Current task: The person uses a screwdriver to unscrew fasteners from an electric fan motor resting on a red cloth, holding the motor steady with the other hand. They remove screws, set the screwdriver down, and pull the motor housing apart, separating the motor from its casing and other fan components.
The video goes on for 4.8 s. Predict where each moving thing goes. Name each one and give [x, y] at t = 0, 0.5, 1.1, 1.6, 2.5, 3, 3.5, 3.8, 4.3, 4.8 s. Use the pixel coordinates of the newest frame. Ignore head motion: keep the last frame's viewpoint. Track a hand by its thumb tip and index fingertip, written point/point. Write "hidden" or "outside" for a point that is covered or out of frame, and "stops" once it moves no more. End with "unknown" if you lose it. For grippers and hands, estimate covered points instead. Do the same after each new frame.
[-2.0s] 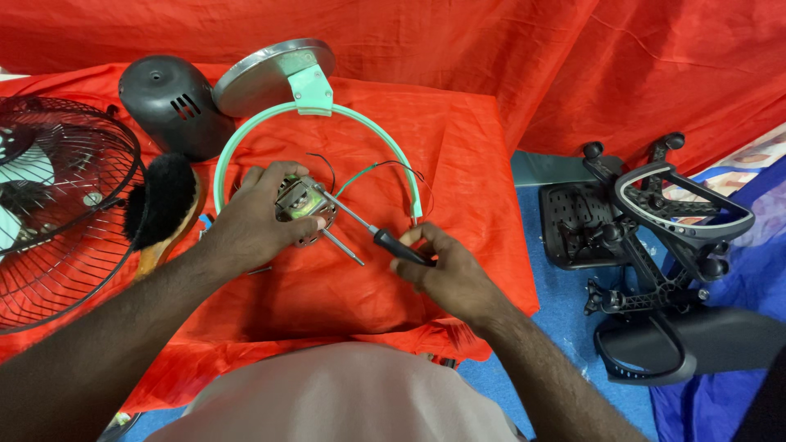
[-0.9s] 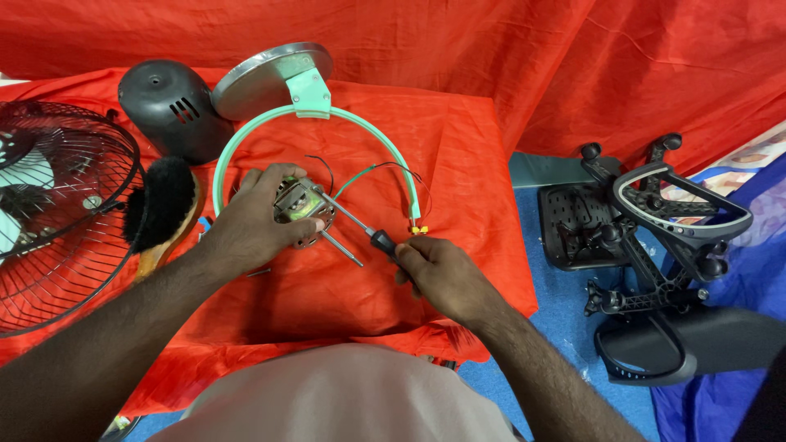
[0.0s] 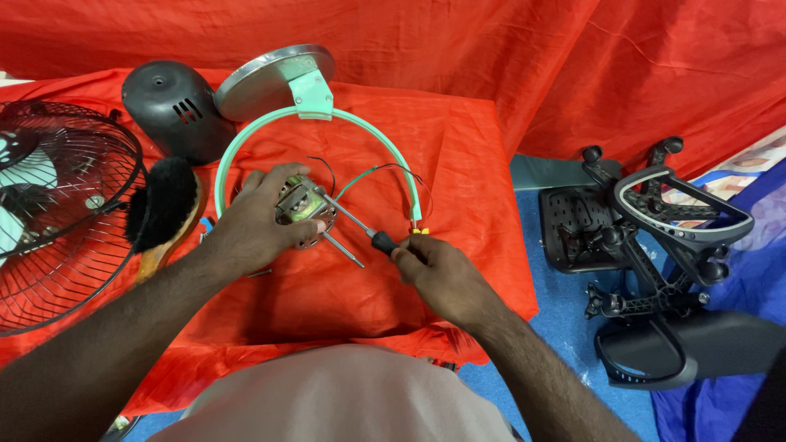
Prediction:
right hand: [393, 253]/[397, 266] [397, 267]/[404, 259] [393, 260]/[396, 257] [402, 265]/[408, 280] [399, 262]/[400, 276] [393, 271]/[403, 265] [390, 273]/[405, 262] [390, 263]/[395, 268] [398, 275]/[407, 265] [397, 268]/[404, 267]

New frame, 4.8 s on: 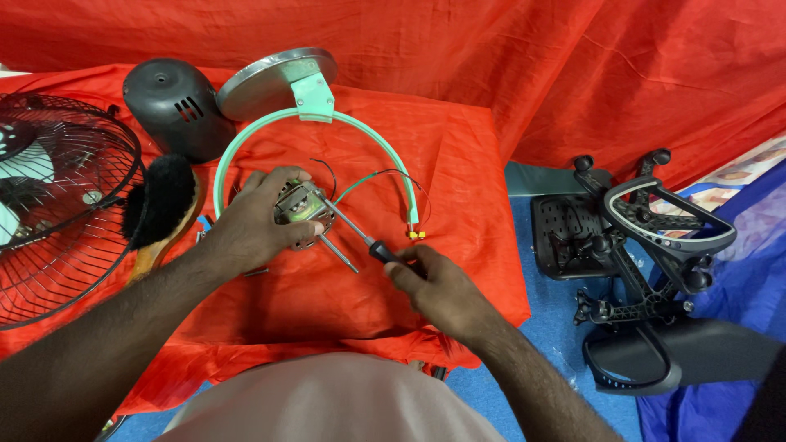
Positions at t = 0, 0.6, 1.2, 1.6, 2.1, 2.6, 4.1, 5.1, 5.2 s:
right hand: [393, 270]/[399, 269] [395, 269]/[397, 273] [392, 270]/[397, 267] [388, 278]/[397, 270] [395, 270]/[391, 275] [401, 264]/[388, 284] [391, 277]/[399, 276] [394, 270]/[390, 294] [385, 279]/[393, 279]

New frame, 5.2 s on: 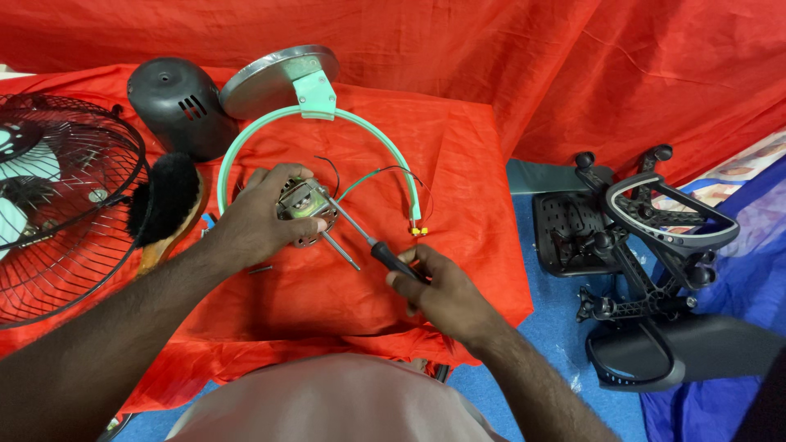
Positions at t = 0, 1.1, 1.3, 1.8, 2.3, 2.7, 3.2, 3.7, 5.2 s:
right hand: [388, 276]/[396, 276] [395, 262]/[397, 284] [394, 274]/[404, 269] [397, 273]/[407, 268] [400, 265]/[400, 269] [399, 266]/[403, 272] [399, 260]/[401, 280] [400, 259]/[396, 290] [397, 271]/[406, 261]

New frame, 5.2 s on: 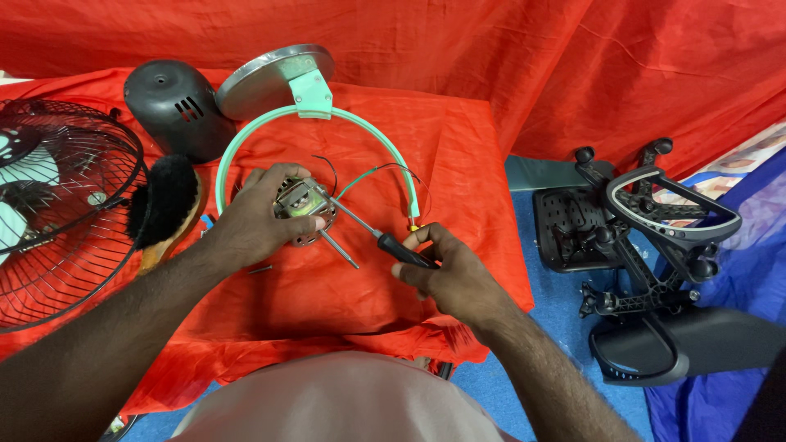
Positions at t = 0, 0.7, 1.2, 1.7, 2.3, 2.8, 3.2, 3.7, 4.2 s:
right hand: [397, 269]/[406, 259] [401, 266]/[403, 281] [398, 270]/[405, 268] [393, 273]/[403, 269] [401, 262]/[399, 285] [403, 267]/[402, 283] [399, 260]/[398, 283] [398, 266]/[398, 281] [402, 267]/[402, 275]

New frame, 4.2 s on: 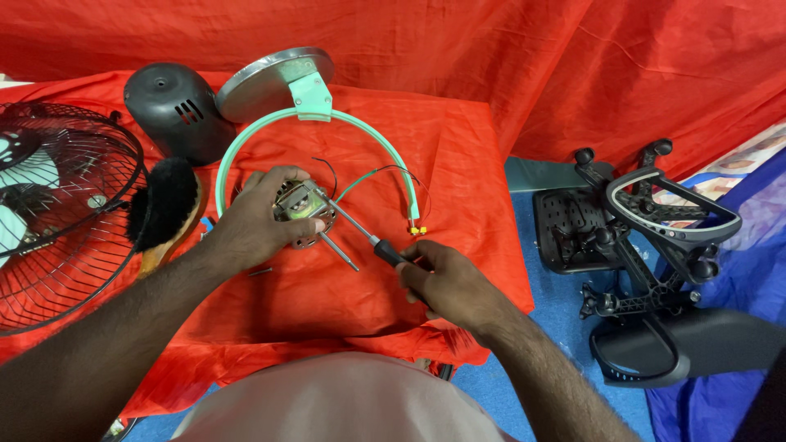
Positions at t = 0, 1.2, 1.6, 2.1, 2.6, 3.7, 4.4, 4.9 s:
black-handled screwdriver: [376, 243] [380, 238] [382, 238] [394, 241] [346, 183] [335, 171] [266, 166] [340, 141]
left hand: [321, 230]/[305, 178] [322, 229]/[305, 178] [300, 181]/[306, 184] [312, 183]/[309, 184] [315, 193]/[318, 196] [247, 178]/[248, 181] [241, 209]/[245, 200] [238, 218]/[237, 210]
right hand: [402, 269]/[402, 277] [400, 271]/[407, 263] [407, 269]/[412, 260] [420, 270]/[420, 270] [327, 210]/[334, 216] [327, 212]/[315, 208] [256, 205]/[255, 207] [322, 178]/[319, 170]

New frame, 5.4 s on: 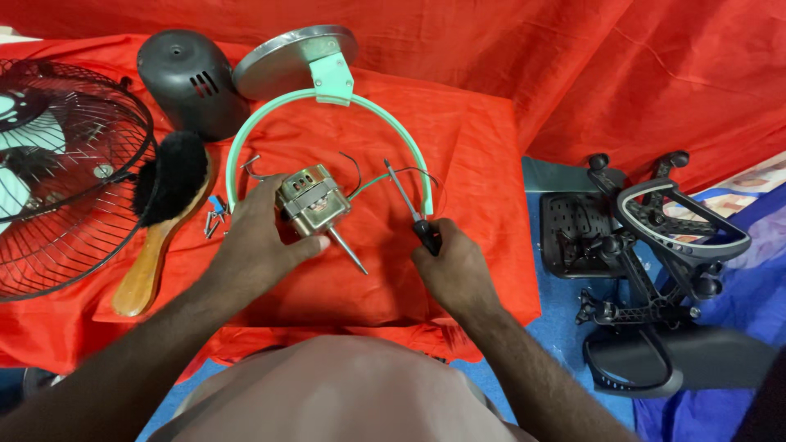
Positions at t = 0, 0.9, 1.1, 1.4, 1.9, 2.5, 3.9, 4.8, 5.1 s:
black-handled screwdriver: [418, 219] [384, 222] [391, 232] [390, 234] [385, 237] [378, 232] [391, 230] stops
left hand: [322, 245]/[292, 183] [344, 218]/[294, 170] [343, 213]/[312, 160] [336, 224]/[316, 164] [334, 221]/[320, 167] [331, 215]/[317, 165] [339, 215]/[326, 167] [334, 217]/[321, 167] [332, 218]/[321, 168]
right hand: [421, 252]/[429, 233] [399, 251]/[395, 229] [406, 259]/[404, 242] [403, 257]/[399, 244] [400, 256]/[397, 271] [402, 246]/[379, 258] [413, 251]/[412, 252] [410, 267]/[420, 255] [408, 268]/[413, 260]

